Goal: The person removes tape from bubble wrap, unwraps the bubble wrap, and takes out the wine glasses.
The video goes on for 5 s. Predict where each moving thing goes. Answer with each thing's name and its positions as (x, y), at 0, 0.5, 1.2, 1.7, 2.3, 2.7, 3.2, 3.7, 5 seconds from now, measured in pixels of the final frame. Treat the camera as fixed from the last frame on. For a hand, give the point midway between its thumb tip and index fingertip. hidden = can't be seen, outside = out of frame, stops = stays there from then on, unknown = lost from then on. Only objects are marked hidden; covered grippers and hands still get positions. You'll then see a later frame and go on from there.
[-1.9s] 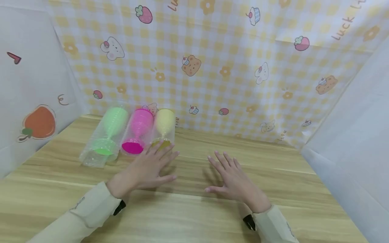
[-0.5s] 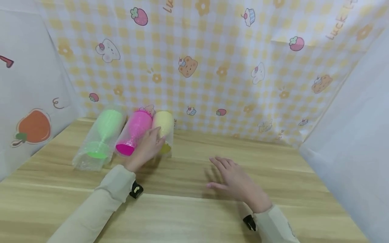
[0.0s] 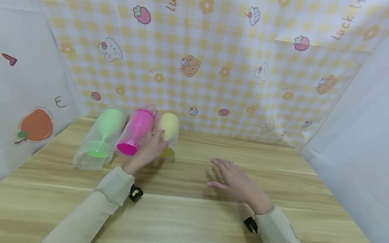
yellow plastic wine glass: (168, 132) (181, 144) (193, 158) (196, 164) (195, 164) (194, 165) (194, 166) (205, 170) (188, 177)
clear bubble wrap sheet: (168, 136) (180, 150) (191, 165) (195, 170) (194, 171) (193, 172) (194, 173) (204, 178) (187, 188)
left hand: (163, 136) (175, 150) (183, 165) (187, 171) (183, 167) (180, 163) (181, 159) (195, 168) (187, 160)
right hand: (207, 172) (207, 169) (202, 168) (201, 167) (201, 168) (201, 169) (202, 169) (210, 162) (198, 174)

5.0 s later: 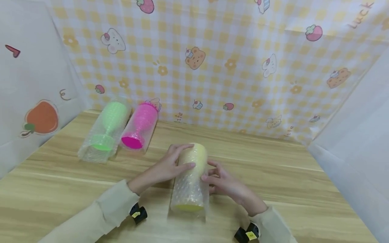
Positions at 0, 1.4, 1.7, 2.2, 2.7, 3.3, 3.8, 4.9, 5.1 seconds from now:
yellow plastic wine glass: (192, 173) (199, 179) stops
clear bubble wrap sheet: (190, 183) (198, 188) (198, 187) (198, 187) (198, 187) (197, 188) (195, 188) (193, 190) (185, 191)
left hand: (191, 155) (204, 163) (205, 163) (205, 163) (204, 163) (204, 163) (208, 165) (187, 154) (172, 157)
right hand: (202, 170) (210, 172) (212, 171) (215, 168) (216, 165) (216, 165) (215, 165) (204, 167) (203, 167)

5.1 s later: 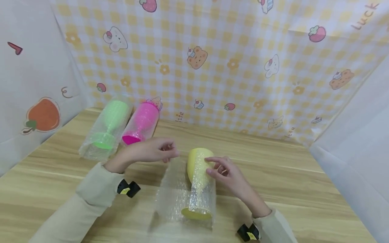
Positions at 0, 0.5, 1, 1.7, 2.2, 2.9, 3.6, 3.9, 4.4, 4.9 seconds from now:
clear bubble wrap sheet: (186, 190) (176, 191) (175, 191) (181, 192) (189, 193) stops
left hand: (173, 157) (154, 169) (148, 184) stops
right hand: (204, 167) (204, 167) (205, 166) (223, 156) (236, 168) (242, 182) (241, 184) (237, 182) (209, 193) (198, 202)

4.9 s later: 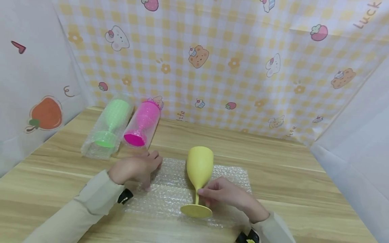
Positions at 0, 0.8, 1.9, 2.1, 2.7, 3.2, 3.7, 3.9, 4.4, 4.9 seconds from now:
yellow plastic wine glass: (199, 177) (201, 174) (234, 140) (237, 138) (212, 133) (220, 125) (218, 121) stops
right hand: (199, 200) (203, 199) (227, 161) (226, 157) (217, 142) (212, 140) (213, 136) (213, 134) (219, 158) (207, 198)

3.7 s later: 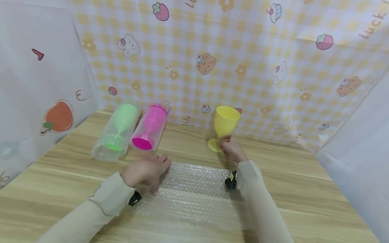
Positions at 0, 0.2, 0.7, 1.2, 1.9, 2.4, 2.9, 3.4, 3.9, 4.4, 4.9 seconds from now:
clear bubble wrap sheet: (197, 194) (197, 194) (197, 194) (199, 194) (227, 178) (251, 176) (271, 172) (276, 166) stops
left hand: (158, 185) (158, 185) (158, 185) (162, 185) (190, 198) (217, 196) (236, 185) (243, 181) (242, 184) (226, 172) (177, 135)
right hand: (218, 141) (219, 138) (225, 162) (213, 202) (231, 190) (256, 182) (263, 176) (262, 176) (264, 174) (262, 171) (250, 166)

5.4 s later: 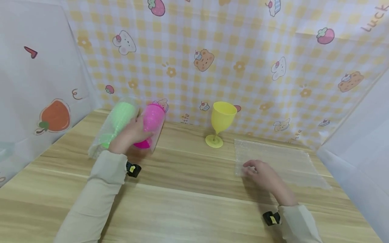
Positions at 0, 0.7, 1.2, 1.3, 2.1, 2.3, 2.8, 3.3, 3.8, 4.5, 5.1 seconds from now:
pink wine glass in bubble wrap: (150, 126) (152, 129) (162, 138) (164, 140) (193, 165) (201, 174) (197, 174) (193, 173) (183, 170) (182, 173) (184, 179)
left hand: (145, 120) (146, 125) (158, 135) (159, 137) (188, 162) (197, 169) (188, 169) (189, 168) (183, 151) (183, 152) (188, 155)

